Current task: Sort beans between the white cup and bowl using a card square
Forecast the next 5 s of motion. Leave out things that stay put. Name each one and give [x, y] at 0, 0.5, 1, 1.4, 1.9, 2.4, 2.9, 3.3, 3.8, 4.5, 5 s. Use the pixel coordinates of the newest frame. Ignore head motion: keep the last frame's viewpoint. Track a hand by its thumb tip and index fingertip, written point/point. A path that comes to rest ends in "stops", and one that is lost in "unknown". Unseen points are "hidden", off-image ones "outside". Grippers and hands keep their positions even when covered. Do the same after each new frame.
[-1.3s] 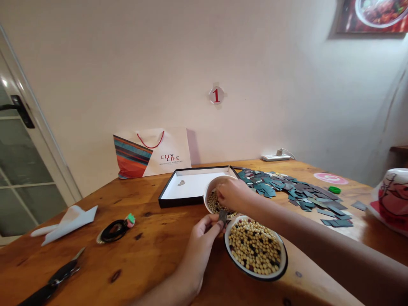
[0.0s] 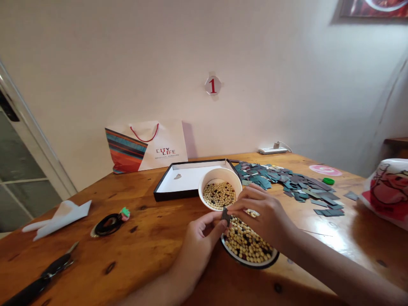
right hand: [232, 210]/[229, 214] [233, 210]/[230, 216] [233, 210]/[232, 218] [233, 210]/[232, 218] [232, 209]/[231, 217] [231, 212]/[229, 218] [229, 215]/[228, 220] [232, 214]/[229, 221] [230, 214]/[230, 220] [231, 213]/[232, 220] [233, 215]/[235, 223]

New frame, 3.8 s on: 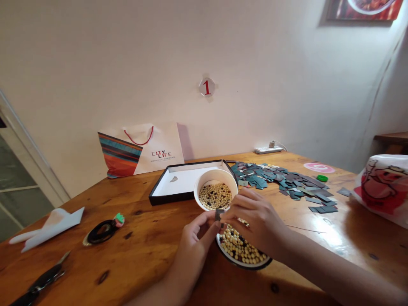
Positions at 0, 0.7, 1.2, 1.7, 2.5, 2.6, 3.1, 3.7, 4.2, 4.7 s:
small dark grey card square: [219, 215] [219, 214] [219, 214] [219, 216] [222, 219] [224, 221] stops
left hand: [225, 222]/[227, 213] [223, 221]/[227, 210] [221, 221]/[226, 211] [222, 221]/[228, 210] [227, 225]/[232, 214] [227, 226]/[233, 219] [227, 223]/[234, 218] [229, 226]/[236, 224] [227, 225]/[233, 212] [229, 226]/[236, 224]

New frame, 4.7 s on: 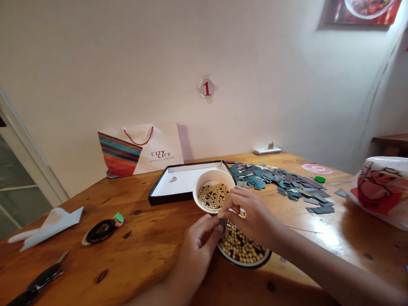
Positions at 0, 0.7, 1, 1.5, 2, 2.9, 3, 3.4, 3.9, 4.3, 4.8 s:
small dark grey card square: [223, 223] [221, 221] [221, 220] [222, 220] [221, 218] [220, 221] [221, 221] [220, 218] [217, 215] [211, 213] [209, 212]
left hand: [226, 226]/[234, 224] [225, 223]/[231, 211] [225, 224]/[230, 213] [225, 224]/[231, 216] [223, 224]/[227, 209] [224, 222]/[224, 209] [223, 222]/[224, 209] [223, 221]/[225, 209] [220, 219]/[224, 209] [213, 215]/[217, 209] [210, 216]/[214, 206]
right hand: [220, 211]/[225, 216] [222, 209]/[227, 215] [221, 208]/[227, 213] [221, 209]/[224, 214] [225, 208]/[230, 213] [221, 212]/[223, 217] [222, 212]/[226, 216] [223, 209]/[225, 214] [232, 207]/[233, 208] [220, 187]/[218, 191] [208, 186]/[204, 187]

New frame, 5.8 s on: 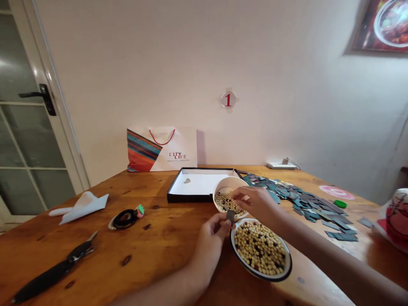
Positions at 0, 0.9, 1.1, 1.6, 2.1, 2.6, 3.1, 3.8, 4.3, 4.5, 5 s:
small dark grey card square: [230, 217] [238, 222] [239, 220] [238, 222] [240, 225] [235, 218] [234, 216] [236, 217] stops
left hand: [232, 220]/[235, 218] [239, 224]/[242, 218] [239, 224]/[241, 215] [239, 223]/[241, 215] [242, 227]/[243, 218] [236, 220]/[236, 213] [237, 221]/[236, 215] [237, 221]/[237, 215] [240, 222]/[241, 216] stops
right hand: [236, 199]/[231, 200] [240, 214]/[241, 220] [241, 213]/[240, 219] [239, 215]/[237, 215] [239, 218]/[237, 220] [241, 212]/[238, 215] [248, 244]/[243, 242] [244, 221]/[242, 220] [242, 216]/[239, 219] [243, 217]/[240, 220] [244, 218]/[244, 221]

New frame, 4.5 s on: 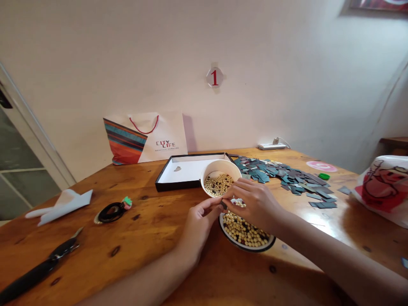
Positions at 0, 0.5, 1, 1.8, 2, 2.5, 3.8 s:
right hand: [228, 199]/[226, 202] [230, 199]/[230, 203] [231, 201]/[231, 203] [229, 200]/[230, 202] [233, 194]/[233, 195] [231, 198]/[231, 201] [229, 201]/[230, 203]

